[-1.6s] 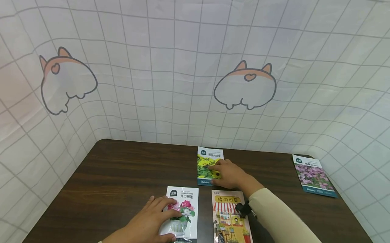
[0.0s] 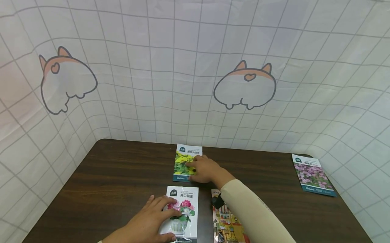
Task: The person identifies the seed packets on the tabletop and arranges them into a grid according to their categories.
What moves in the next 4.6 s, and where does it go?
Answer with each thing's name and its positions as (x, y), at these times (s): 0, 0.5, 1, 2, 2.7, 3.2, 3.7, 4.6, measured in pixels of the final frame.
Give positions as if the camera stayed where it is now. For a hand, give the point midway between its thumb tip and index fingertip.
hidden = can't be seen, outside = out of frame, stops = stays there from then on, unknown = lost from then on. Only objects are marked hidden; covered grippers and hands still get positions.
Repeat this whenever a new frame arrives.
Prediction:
right hand: (186, 169) (183, 169) (182, 169) (221, 161) (265, 164) (288, 169) (305, 176) (300, 179)

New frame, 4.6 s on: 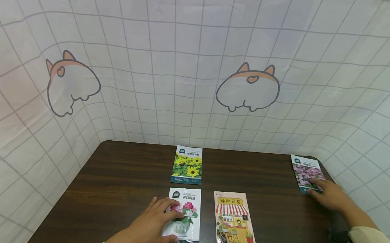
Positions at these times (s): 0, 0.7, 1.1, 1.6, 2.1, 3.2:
purple flower seed packet: (310, 175) (294, 174) (290, 173) (281, 173) (272, 172) (253, 170)
right hand: (304, 182) (290, 182) (285, 182) (277, 182) (269, 181) (252, 178)

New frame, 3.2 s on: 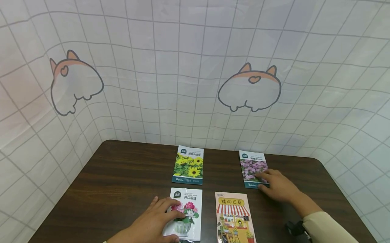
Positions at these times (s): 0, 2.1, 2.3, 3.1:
purple flower seed packet: (255, 170) (228, 168) stops
right hand: (253, 178) (228, 175) stops

